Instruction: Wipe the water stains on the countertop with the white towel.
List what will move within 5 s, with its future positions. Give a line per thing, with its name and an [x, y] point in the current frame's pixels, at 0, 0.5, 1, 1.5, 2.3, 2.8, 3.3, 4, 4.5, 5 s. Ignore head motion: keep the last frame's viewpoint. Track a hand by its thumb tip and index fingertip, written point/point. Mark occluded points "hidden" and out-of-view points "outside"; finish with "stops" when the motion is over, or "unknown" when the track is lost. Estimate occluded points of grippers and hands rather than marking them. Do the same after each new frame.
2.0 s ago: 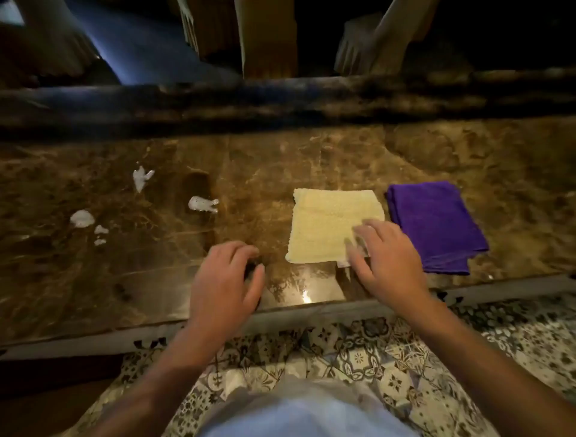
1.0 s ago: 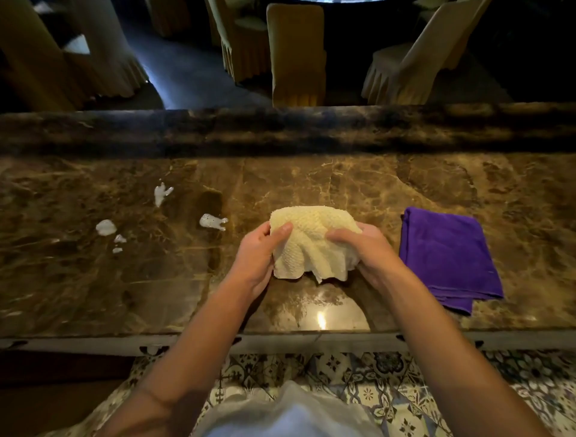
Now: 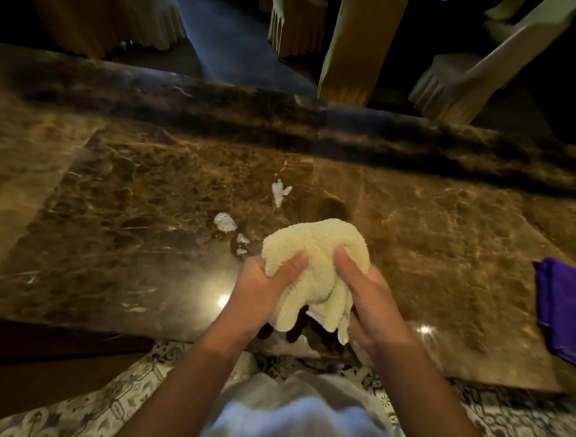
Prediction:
pale yellowish-white towel: [316, 268] [324, 234] [371, 229] [338, 200] [332, 222] [314, 158] [321, 229] [296, 222] [326, 211] [283, 175]
left hand: [303, 261]/[314, 258] [294, 216]/[305, 226] [200, 178]/[190, 161] [213, 166]/[200, 148] [210, 167]/[196, 148] [209, 167]/[195, 148] [210, 167]/[196, 148] [161, 201]/[149, 180] [157, 226]/[133, 209] [161, 233]/[136, 218]
right hand: [335, 251]/[316, 248] [356, 215]/[340, 213] [347, 249]/[348, 239] [322, 193]/[334, 175] [315, 219]/[326, 196] [289, 164]/[299, 144] [298, 244]/[302, 218] [273, 233]/[274, 209] [304, 217]/[317, 191] [258, 186]/[257, 166]

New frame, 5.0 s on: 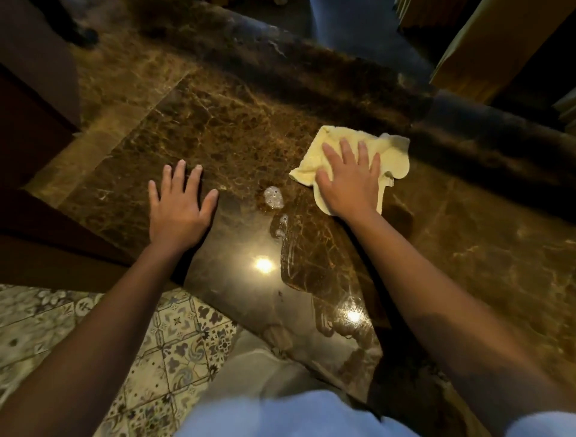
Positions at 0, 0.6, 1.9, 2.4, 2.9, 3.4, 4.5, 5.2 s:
pale yellowish-white towel: [351, 165] [351, 190] [261, 175] [362, 216] [326, 211] [286, 251] [271, 269] [379, 191]
left hand: [211, 191]/[195, 169] [209, 193]/[197, 171] [175, 191]/[163, 169] [176, 193]/[163, 172] [177, 193]/[164, 172] [176, 193]/[164, 171] [174, 203]/[163, 178] [153, 199]/[142, 172]
right hand: [320, 170]/[326, 148] [322, 195]/[331, 171] [239, 193]/[233, 174] [337, 233]/[342, 202] [305, 226]/[308, 200] [260, 273]/[260, 243] [249, 281]/[256, 256] [356, 193]/[369, 180]

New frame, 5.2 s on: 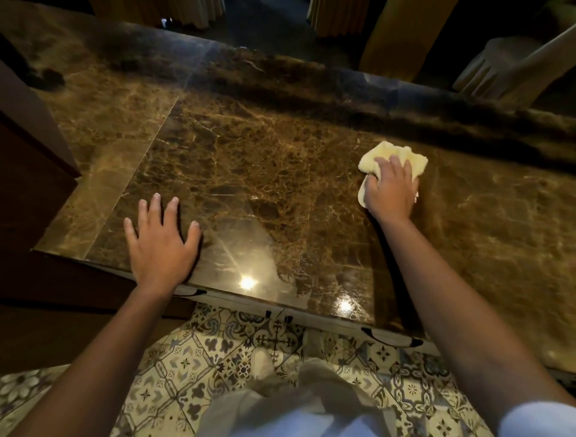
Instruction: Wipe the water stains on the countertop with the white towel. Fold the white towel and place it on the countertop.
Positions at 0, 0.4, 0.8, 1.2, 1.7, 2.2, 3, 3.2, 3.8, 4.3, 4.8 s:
pale yellowish-white towel: [390, 169] [289, 184] [311, 270] [380, 276] [301, 223] [259, 301] [266, 306] [418, 279] [280, 286] [423, 335] outside
left hand: [192, 223]/[170, 200] [192, 222]/[170, 201] [191, 223]/[169, 201] [191, 223]/[170, 201] [190, 223]/[170, 201] [189, 224]/[169, 202] [194, 228]/[176, 205] [199, 230]/[187, 206] [194, 231]/[190, 213] [423, 322]/[413, 302] outside
right hand: [372, 175]/[377, 162] [304, 203]/[286, 199] [339, 279]/[314, 279] [371, 291]/[369, 266] [289, 239]/[293, 222] [258, 313]/[258, 291] [262, 300]/[267, 282] [418, 274]/[427, 264] [260, 302]/[262, 282] [468, 316]/[429, 278] outside/[574, 404]

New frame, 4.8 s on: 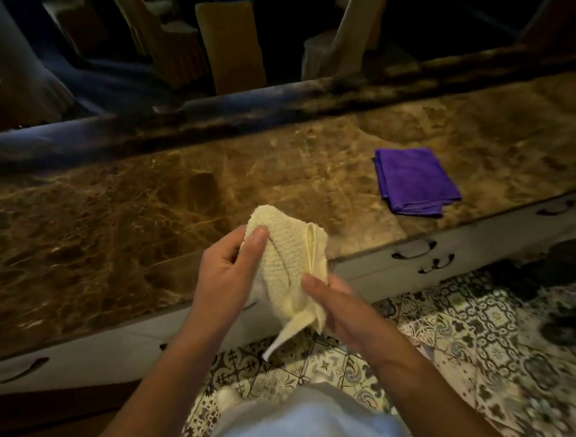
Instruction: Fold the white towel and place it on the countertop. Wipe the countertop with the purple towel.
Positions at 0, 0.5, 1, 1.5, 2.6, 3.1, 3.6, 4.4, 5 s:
pale yellowish-white towel: [288, 266] [338, 241] [326, 192] [330, 173] [332, 169] [323, 199] [326, 199] [320, 199] [320, 199]
purple towel: [415, 180] [415, 180] [415, 180] [415, 180] [415, 180] [415, 180] [415, 180] [404, 191] [358, 171]
left hand: [262, 229]/[282, 237] [320, 217]/[339, 231] [300, 180]/[309, 178] [316, 155]/[316, 149] [318, 132]/[315, 142] [298, 182]/[291, 191] [300, 181]/[284, 183] [406, 160]/[388, 172] [351, 156]/[360, 151]
right hand: [297, 283]/[283, 274] [358, 215]/[349, 218] [346, 174]/[341, 177] [354, 173]/[345, 162] [358, 156]/[359, 161] [349, 171]/[356, 182] [357, 167]/[364, 175] [415, 169]/[433, 177] [377, 140]/[369, 131]

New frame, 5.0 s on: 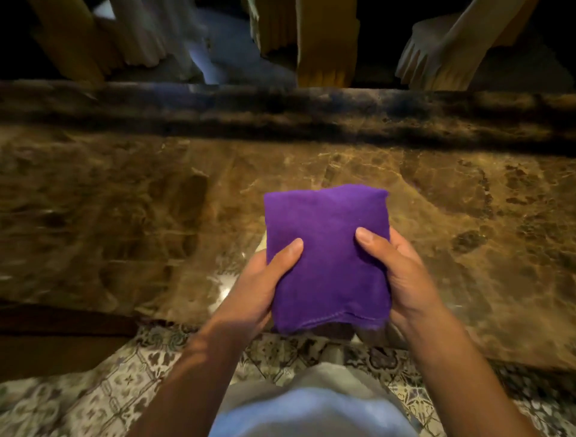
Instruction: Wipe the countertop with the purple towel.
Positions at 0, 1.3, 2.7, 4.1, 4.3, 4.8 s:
purple towel: [328, 257] [92, 239] [195, 163] [135, 184] [61, 187] [104, 194]
left hand: [310, 245]/[322, 244] [43, 236]/[53, 232] [2, 216]/outside outside outside outside
right hand: [346, 240]/[344, 222] [84, 222]/[84, 229] [158, 156]/[184, 143] [90, 184]/[125, 166] [16, 203]/[40, 174] [64, 205]/[88, 179]

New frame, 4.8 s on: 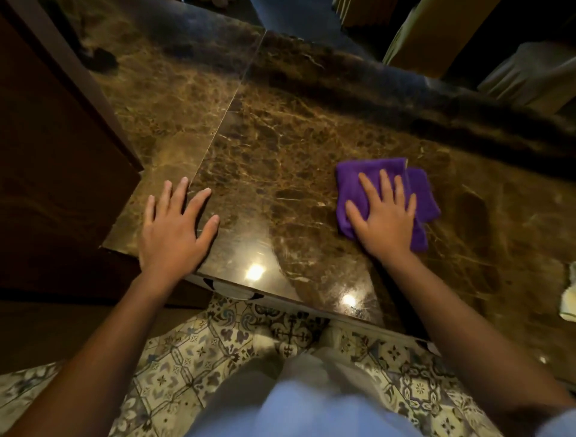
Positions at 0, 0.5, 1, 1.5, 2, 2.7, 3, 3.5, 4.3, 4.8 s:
purple towel: [383, 202] [335, 276] [519, 311] [478, 225] [455, 216] [447, 191] [354, 159] [466, 186] [498, 242] [393, 304]
left hand: [213, 218]/[203, 191] [210, 219]/[201, 195] [296, 243]/[272, 216] [296, 245]/[271, 216] [295, 245]/[272, 215] stops
right hand: [350, 207]/[364, 180] [301, 300]/[306, 258] [477, 305]/[493, 276] [441, 221]/[456, 199] [420, 218]/[432, 193] [413, 191]/[427, 170] [323, 172]/[332, 146] [436, 183]/[450, 167] [462, 235]/[480, 215] [359, 317]/[368, 285]

